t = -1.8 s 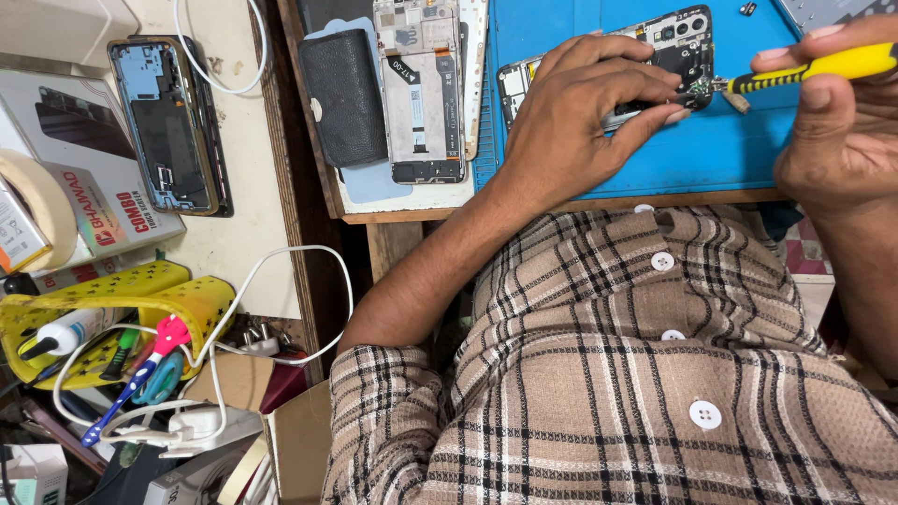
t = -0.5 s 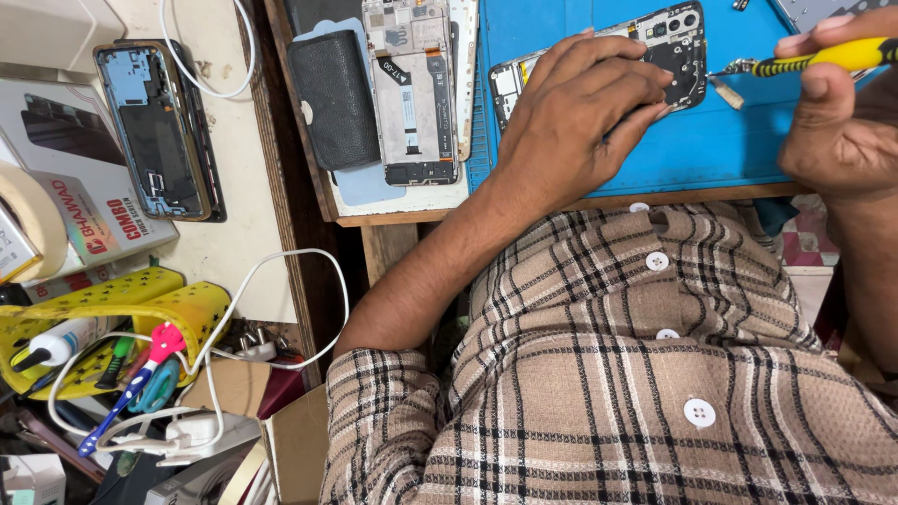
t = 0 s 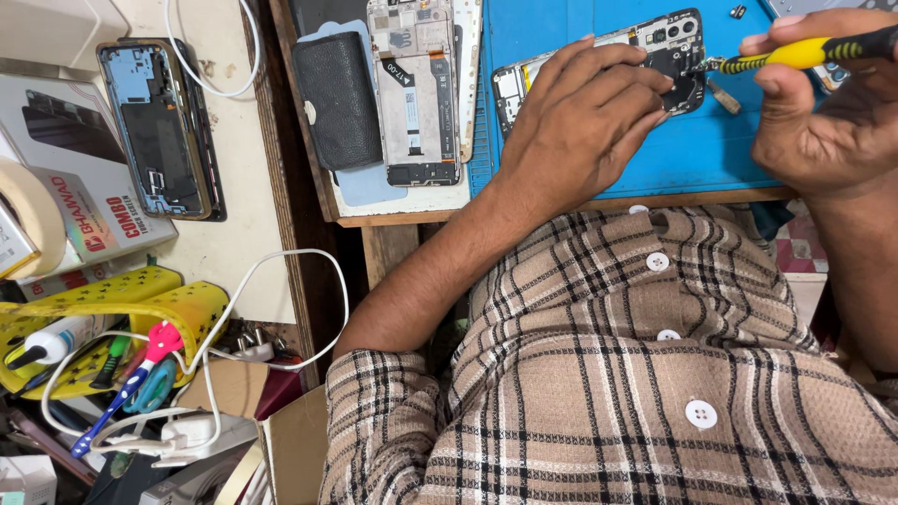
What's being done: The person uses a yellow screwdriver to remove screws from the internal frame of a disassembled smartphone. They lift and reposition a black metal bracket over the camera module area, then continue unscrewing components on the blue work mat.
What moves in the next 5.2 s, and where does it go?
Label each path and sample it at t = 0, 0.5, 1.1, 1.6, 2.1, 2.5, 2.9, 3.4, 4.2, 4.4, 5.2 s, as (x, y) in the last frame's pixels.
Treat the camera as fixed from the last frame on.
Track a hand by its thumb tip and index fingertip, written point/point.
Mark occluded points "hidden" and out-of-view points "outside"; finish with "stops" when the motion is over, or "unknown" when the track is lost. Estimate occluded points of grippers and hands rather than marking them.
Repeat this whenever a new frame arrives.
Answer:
yellow and black screwdriver: (797, 55) (760, 27) (732, 53) (732, 58) (740, 60) (772, 32) (745, 40) (776, 48) (770, 61) (772, 57) (826, 69)
left hand: (659, 120)/(655, 101) (655, 119)/(648, 105) (640, 113)/(619, 102) (643, 116)/(619, 100) (645, 116)/(624, 102) (643, 116)/(629, 97) (641, 117)/(626, 99) (645, 120)/(627, 107) (645, 118)/(632, 103) (652, 123)/(639, 92) (655, 143)/(650, 77)
right hand: (756, 61)/(797, 34) (709, 88)/outside (711, 87)/(811, 5) (714, 83)/outside (727, 74)/outside (723, 67)/outside (714, 90)/(828, 14) (736, 68)/(767, 36) (729, 77)/(762, 44) (735, 69)/(773, 40) (783, 78)/outside

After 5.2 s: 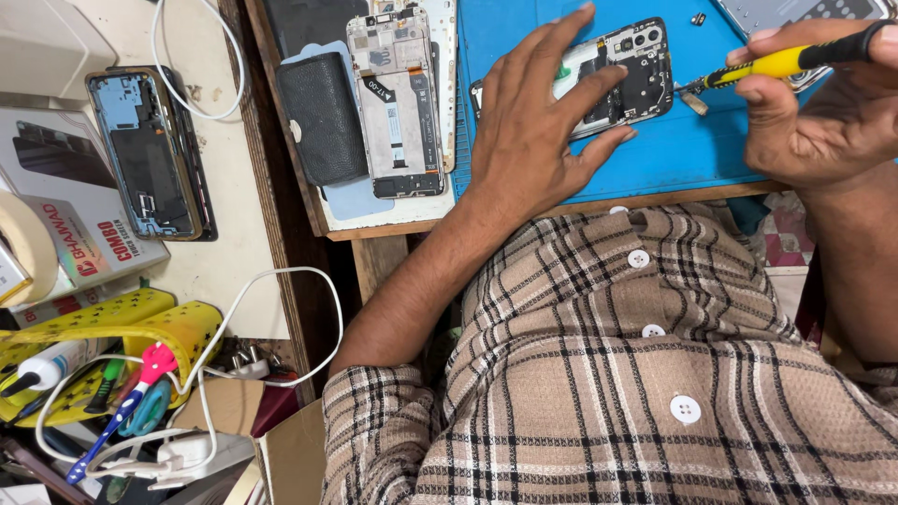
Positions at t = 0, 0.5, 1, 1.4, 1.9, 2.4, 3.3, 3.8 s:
yellow and black screwdriver: (776, 65) (797, 13) (793, 36) (784, 60) (782, 66) (783, 82) (738, 69) (724, 55)
left hand: (628, 143)/(617, 79) (648, 144)/(634, 104) (635, 128)/(632, 112) (638, 129)/(634, 115) (636, 127)/(633, 116) (646, 140)/(639, 101) (641, 138)/(639, 81) (598, 148)/(589, 60)
right hand: (741, 75)/(868, 35) (797, 42)/(781, 23) (780, 55)/(766, 41) (760, 79)/(764, 47) (756, 85)/(764, 49) (758, 95)/(766, 60) (718, 98)/(774, 57) (704, 90)/(772, 26)

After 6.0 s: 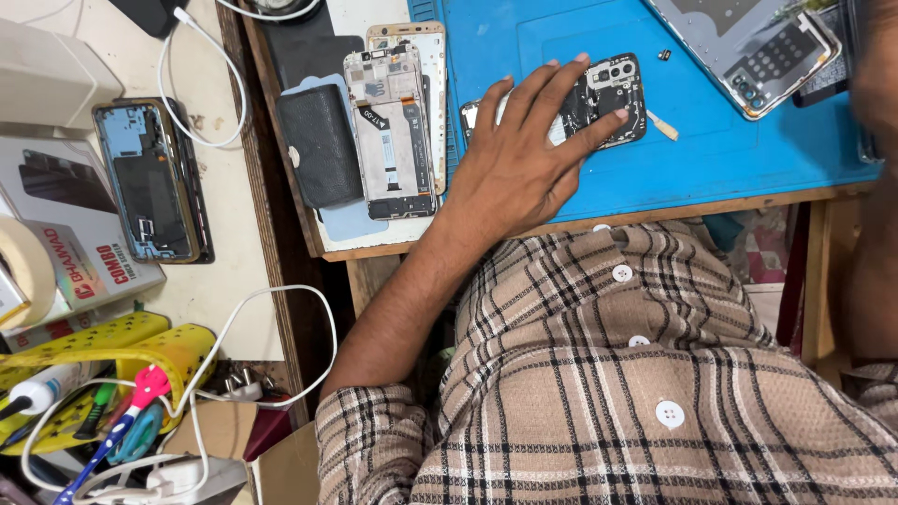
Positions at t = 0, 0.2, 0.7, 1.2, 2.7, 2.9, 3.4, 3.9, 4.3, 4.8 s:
yellow and black screwdriver: hidden (791, 13) (804, 18) (765, 47) (686, 118) (675, 118) (643, 122) stops
left hand: (570, 155)/(618, 114) (575, 154)/(616, 105) (630, 159)/(633, 118) (627, 159)/(630, 145) (609, 162)/(592, 116) (609, 162)/(592, 115) (602, 161)/(589, 112) (587, 162)/(586, 98) (576, 154)/(587, 98) (577, 153)/(588, 97)

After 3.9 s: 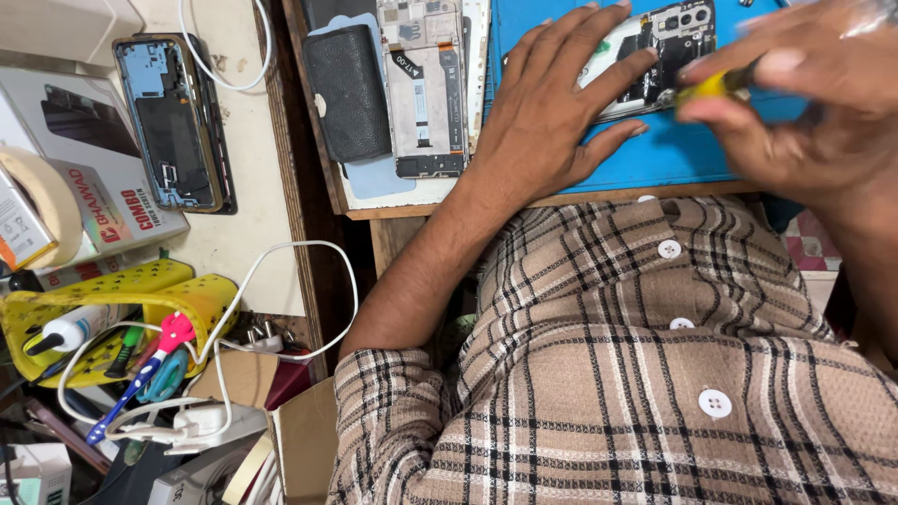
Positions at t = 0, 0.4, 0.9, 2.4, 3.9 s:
yellow and black screwdriver: (709, 88) (713, 83) (711, 82) (718, 68) hidden
left hand: (636, 131)/(644, 57) (625, 122)/(646, 57) (626, 120)/(647, 56) (625, 122)/(651, 55) (617, 128)/(651, 75)
right hand: (684, 115)/(802, 49) (689, 112)/(816, 43) (698, 112)/(803, 51) (691, 118)/(774, 55) unknown

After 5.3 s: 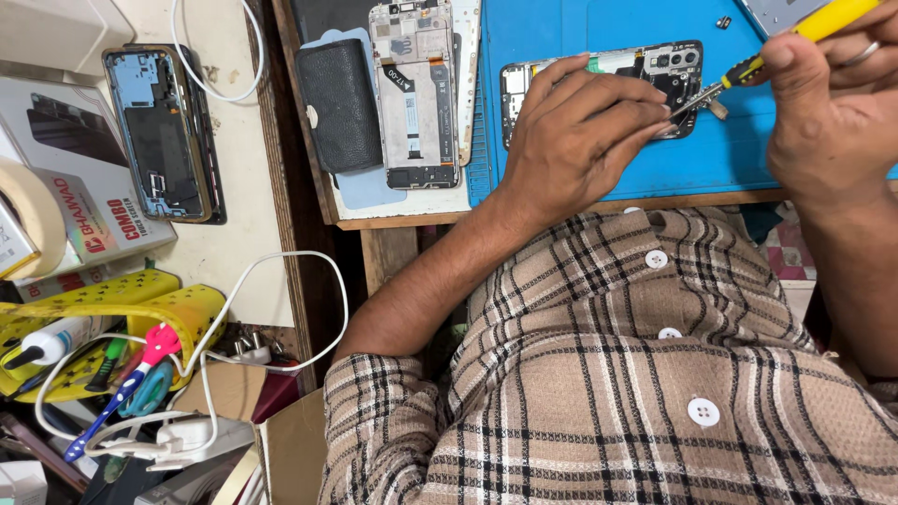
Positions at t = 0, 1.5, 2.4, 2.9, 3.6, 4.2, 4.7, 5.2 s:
yellow and black screwdriver: (822, 22) (842, 31) (778, 12) (777, 17) (777, 26) (786, 33) (806, 6) outside
opened smartphone with exposed camera module: (602, 95) (601, 98) (598, 99) (605, 101) (605, 103) (609, 108) (610, 102) (626, 89)
left hand: (661, 137)/(659, 124) (666, 147)/(668, 91) (654, 154)/(654, 81) (631, 156)/(635, 109) (627, 159)/(614, 120) (632, 160)/(620, 120) (635, 156)/(617, 116) (639, 151)/(624, 101)
right hand: (787, 65)/(804, 45) (767, 60)/(803, 36) (750, 60)/(783, 11) unknown

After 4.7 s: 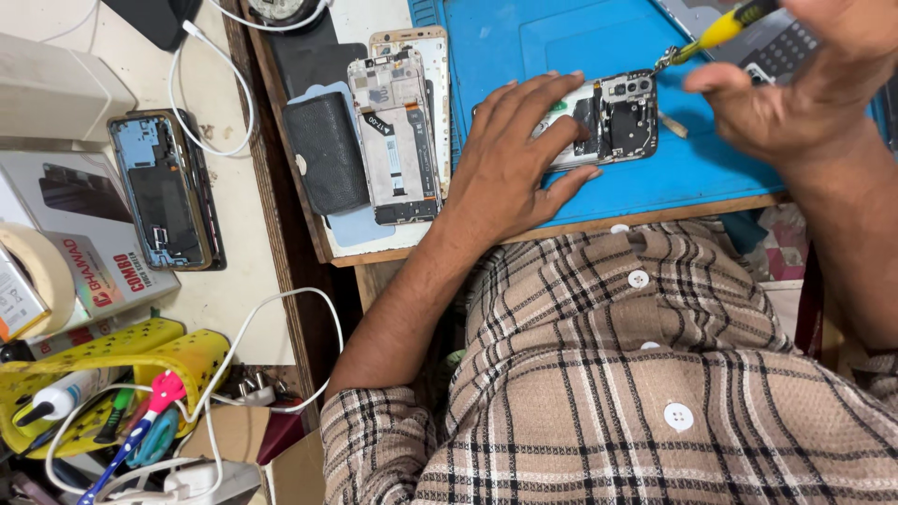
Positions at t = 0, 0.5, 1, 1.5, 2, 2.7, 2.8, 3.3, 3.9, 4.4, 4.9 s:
yellow and black screwdriver: (720, 31) (693, 21) hidden hidden hidden hidden hidden outside outside outside (672, 23)
opened smartphone with exposed camera module: (567, 126) (576, 115) (607, 93) (615, 91) (614, 97) (588, 100) (584, 102) (580, 117) (572, 124) (578, 132) (577, 133)
left hand: (597, 174)/(575, 139) (596, 169)/(576, 125) (629, 137)/(632, 91) (636, 128)/(638, 81) (637, 135)/(639, 79) (622, 160)/(624, 85) (617, 160)/(619, 92) (612, 174)/(619, 97) (597, 182)/(601, 110) (606, 182)/(597, 125) (606, 181)/(595, 125)
right hand: (701, 72)/(792, 2) (675, 52)/outside (704, 22)/outside (723, 2)/outside (706, 17)/outside outside outside outside outside/(802, 18) (718, 8)/(704, 33) (707, 16)/(697, 34)

